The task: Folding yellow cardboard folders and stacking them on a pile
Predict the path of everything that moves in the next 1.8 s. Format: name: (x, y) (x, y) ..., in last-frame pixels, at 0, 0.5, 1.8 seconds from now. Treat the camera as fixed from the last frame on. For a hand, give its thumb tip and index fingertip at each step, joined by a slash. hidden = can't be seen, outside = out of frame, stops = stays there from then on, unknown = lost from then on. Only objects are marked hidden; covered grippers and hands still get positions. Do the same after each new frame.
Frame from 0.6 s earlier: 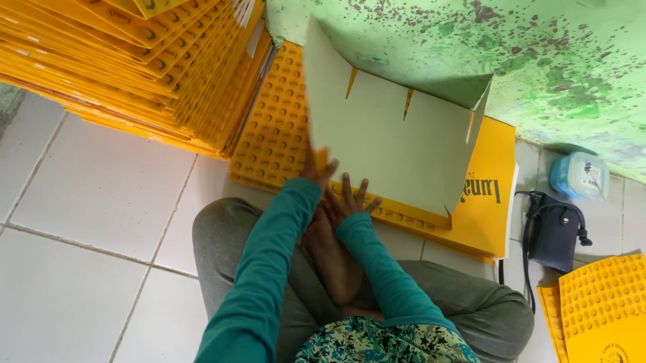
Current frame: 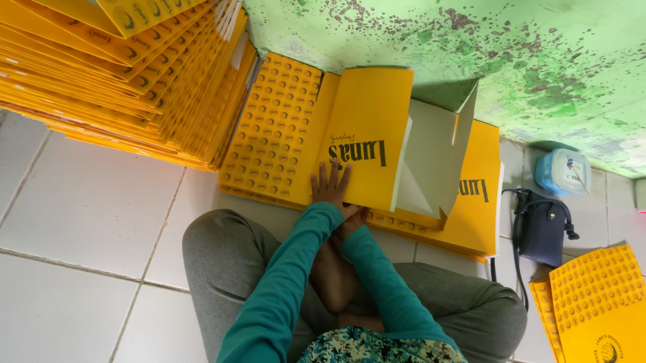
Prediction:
left hand: (356, 207)/(349, 166) (365, 214)/(350, 174) (370, 136)/(353, 112)
right hand: (322, 230)/(325, 212) (444, 229)/(484, 210) (389, 221)/(381, 208)

